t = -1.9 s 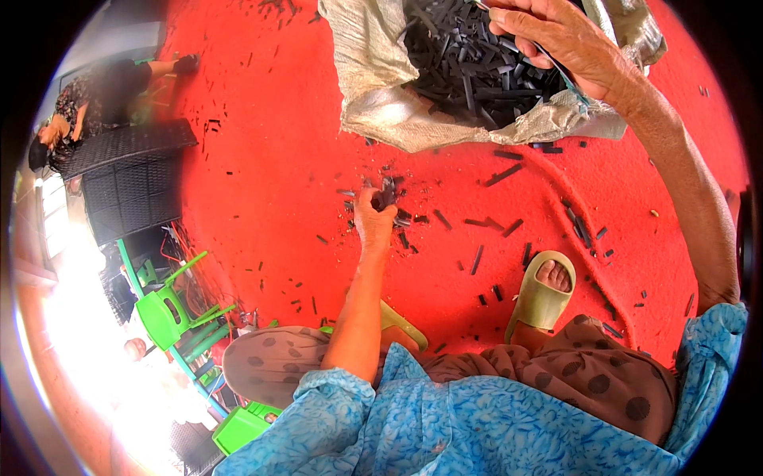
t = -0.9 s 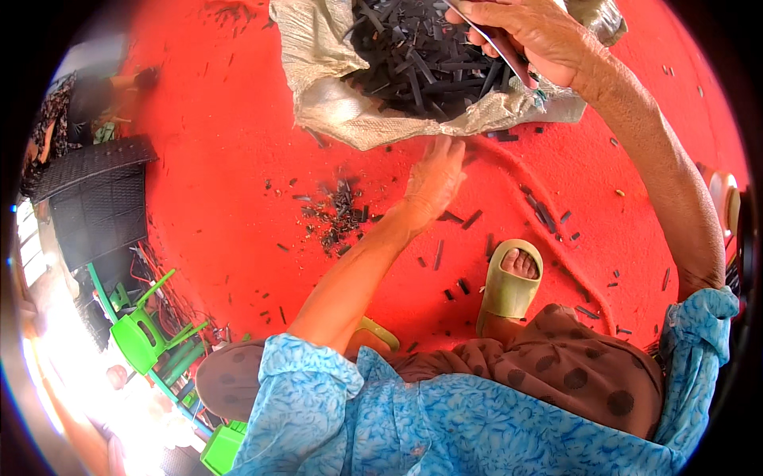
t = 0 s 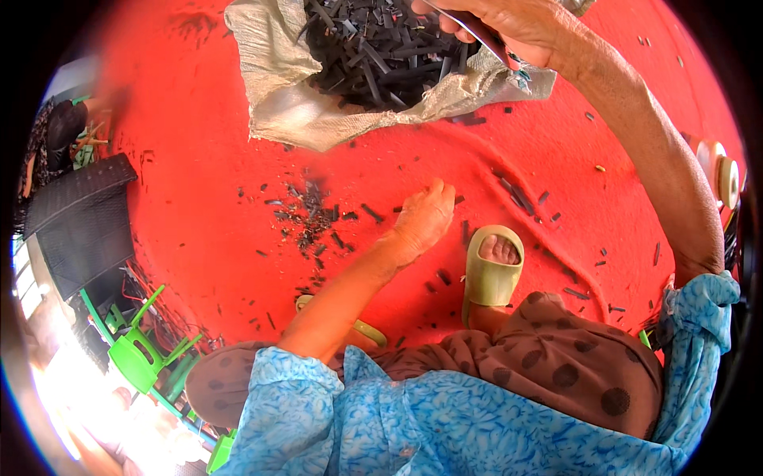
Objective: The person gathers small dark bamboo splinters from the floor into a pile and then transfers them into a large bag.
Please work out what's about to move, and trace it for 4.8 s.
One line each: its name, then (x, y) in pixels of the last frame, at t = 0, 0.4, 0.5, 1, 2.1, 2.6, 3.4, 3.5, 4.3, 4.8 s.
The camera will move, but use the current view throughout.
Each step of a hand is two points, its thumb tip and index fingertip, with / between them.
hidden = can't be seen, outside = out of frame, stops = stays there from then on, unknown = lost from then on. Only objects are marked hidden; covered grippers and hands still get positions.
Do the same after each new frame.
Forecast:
steel knife: (479, 32) (492, 29) (490, 27) (513, 34) (512, 24) (495, 26) (501, 31) (489, 30) (241, 112) (304, 83)
left hand: (450, 209)/(445, 197) (433, 161)/(434, 146) (441, 113)/(444, 93) (521, 202)/(522, 199) (453, 234)/(453, 230) (406, 204)/(407, 198) (404, 128)/(407, 106) (408, 185)/(415, 173) (238, 172)/(227, 147) (235, 211)/(238, 209)
right hand: outside/(416, 3) outside outside outside outside outside outside outside (244, 125)/(263, 133) (308, 89)/(306, 83)

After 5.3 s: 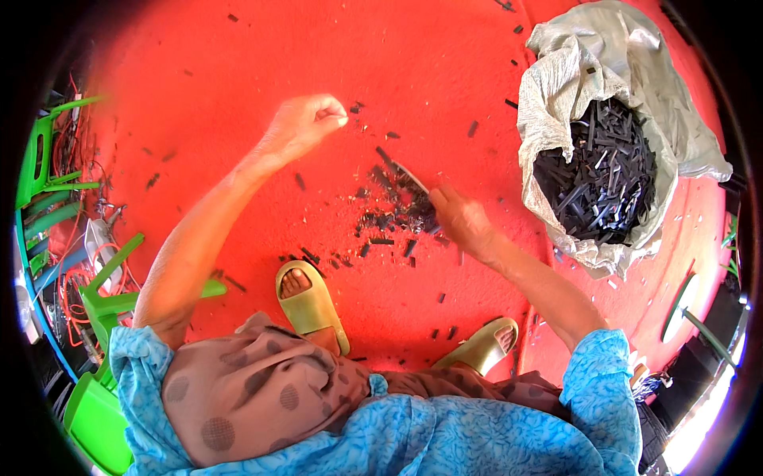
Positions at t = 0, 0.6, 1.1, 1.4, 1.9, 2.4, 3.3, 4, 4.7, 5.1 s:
steel knife: (417, 182) (389, 169) (367, 86) (352, 176) (300, 168) (376, 230) (367, 251) (374, 248) (362, 301) (354, 287)
pile of dark bamboo splinters: (403, 208) (396, 208) (392, 222) (392, 222) (392, 222) (400, 236) (396, 247) (412, 222) stops
left hand: (343, 114)/(337, 116) (310, 117)/(308, 117) (286, 120)/(285, 120) (278, 119)/(279, 119) (272, 122)/(274, 121) (270, 126)/(272, 125) (273, 128)/(275, 127) (314, 118)/(315, 117) (338, 118)/(337, 115) (350, 118)/(349, 116)
right hand: (447, 200)/(441, 193) (420, 184)/(408, 175) (391, 96)/(384, 94) (371, 179)/(365, 175) (309, 168)/(309, 164) (385, 220)/(384, 214) (382, 236)/(384, 231) (402, 274)/(386, 258) (393, 311)/(379, 300) (386, 304)/(369, 288)

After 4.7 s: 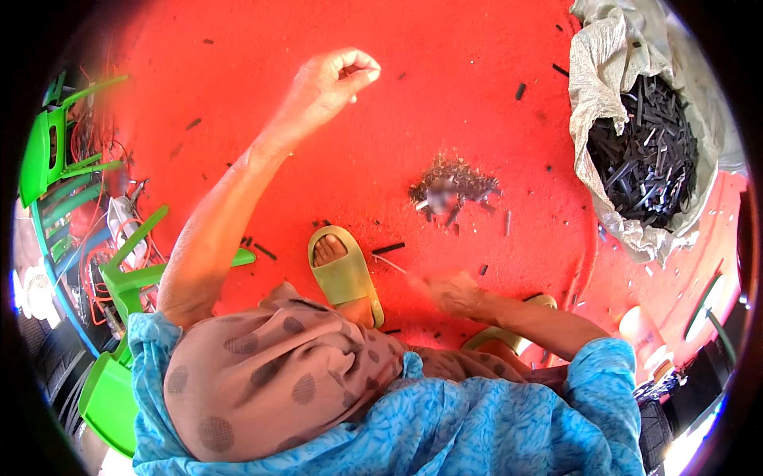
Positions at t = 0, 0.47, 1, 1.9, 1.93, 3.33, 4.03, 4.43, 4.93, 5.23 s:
steel knife: (398, 269) (390, 254) (447, 197) (516, 201) (508, 203) (591, 255) (586, 246) (592, 246) (585, 242) (575, 245)
pile of dark bamboo splinters: (453, 187) (453, 187) (455, 180) (460, 181) (460, 181) (456, 180) (455, 187) (479, 186) (479, 186) (466, 182)
left hand: (376, 72)/(374, 70) (388, 72)/(387, 71) (383, 79)/(381, 81) (410, 94)/(405, 94) (412, 95)/(407, 95) (433, 191)/(460, 181) (446, 185)/(456, 175) (649, 191)/(648, 168) (401, 172)/(417, 136) (414, 184)/(429, 151)
right hand: (430, 281)/(416, 269) (423, 273)/(406, 255) (476, 227)/(461, 206) (506, 222)/(525, 204) (500, 222)/(520, 203) (594, 278)/(602, 266) (591, 269)/(596, 258) (595, 267)/(601, 256) (589, 263)/(593, 253) (581, 265)/(586, 255)

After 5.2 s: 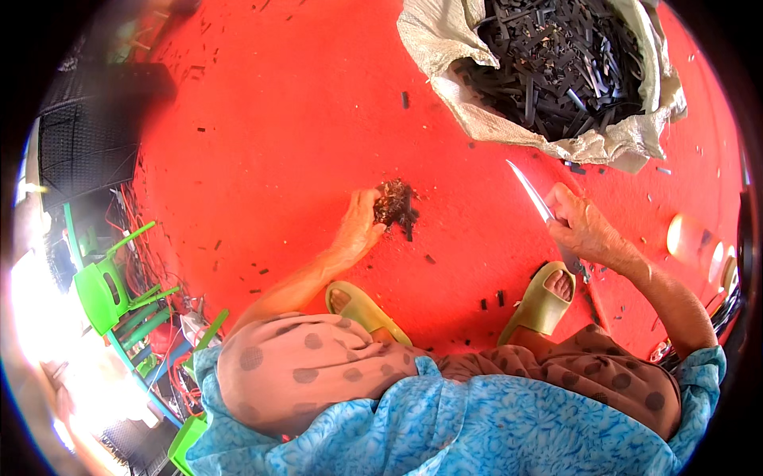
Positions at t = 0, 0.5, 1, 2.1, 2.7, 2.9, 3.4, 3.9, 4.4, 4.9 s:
steel knife: (536, 200) (527, 198) (525, 201) (528, 196) (517, 202) (513, 202) (513, 201) (507, 197) (510, 194) (513, 196)
left hand: (379, 223)/(375, 193) (419, 221)/(403, 175) (402, 222)/(413, 210) (551, 70)/(545, 1) (413, 248)/(440, 222) (394, 242)/(415, 219) (384, 223)/(401, 201) (390, 229)/(396, 208) (377, 239)/(379, 220) (396, 226)/(386, 192)
right hand: (555, 215)/(554, 203) (548, 216)/(546, 203) (548, 217)/(545, 204) (549, 216)/(550, 199) (537, 216)/(535, 202) (534, 215)/(532, 201) (534, 214)/(531, 201) stops

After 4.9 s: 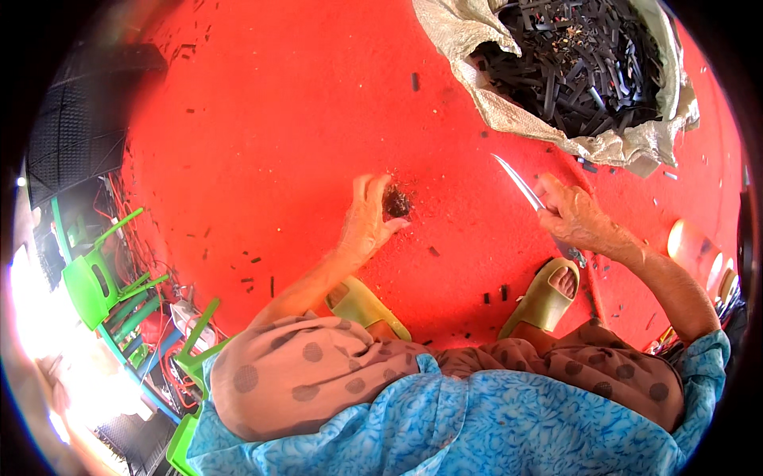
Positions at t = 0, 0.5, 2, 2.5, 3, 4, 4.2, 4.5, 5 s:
steel knife: (527, 192) (527, 191) (538, 191) (536, 193) (526, 189) (394, 218) (395, 209) (398, 230) (402, 233)
left hand: (401, 215)/(392, 179) (404, 213)/(409, 193) (590, 51)/(584, 48) (410, 170)/(419, 167) (393, 216)/(423, 191) (345, 164)/(348, 151) (337, 163)/(340, 150) (339, 163)/(342, 149) (348, 160)/(351, 146)
right hand: (548, 208)/(545, 192) (548, 211)/(548, 196) (558, 212)/(556, 194) (556, 210)/(554, 194) (546, 207)/(544, 192) (425, 220)/(419, 215) (427, 211)/(421, 207) (430, 228)/(419, 220) (433, 236)/(425, 231)

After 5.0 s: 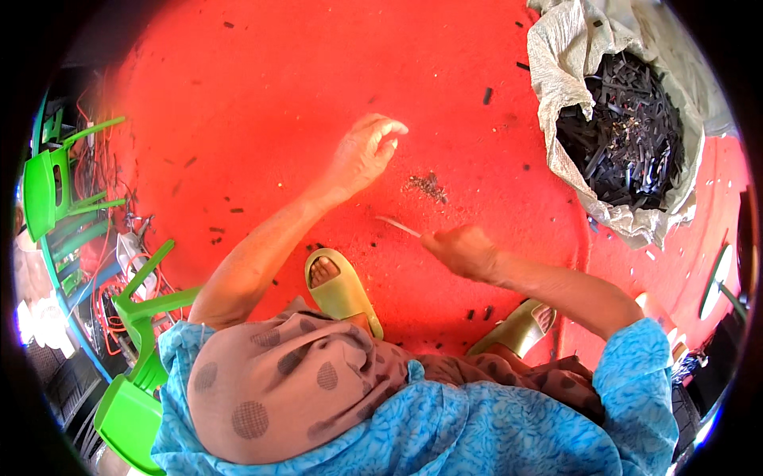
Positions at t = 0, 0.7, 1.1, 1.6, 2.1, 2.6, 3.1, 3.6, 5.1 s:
steel knife: (408, 230) (430, 194) (441, 167) (508, 164) (433, 171) (401, 125) (415, 184) (465, 168) (513, 191)
left hand: (392, 138)/(401, 126) (389, 138)/(396, 127) (390, 137)/(397, 127) (397, 146)/(405, 136) (397, 147)/(405, 137) (371, 126)/(377, 114) (382, 140)/(389, 133) (405, 185)/(416, 162) (557, 163)/(558, 161)
right hand: (439, 242)/(432, 234) (466, 211)/(455, 199) (469, 194)/(462, 180) (509, 195)/(519, 180) (446, 197)/(448, 187) (430, 132)/(424, 124) (447, 180)/(441, 175) (494, 184)/(488, 177) (535, 205)/(533, 198)

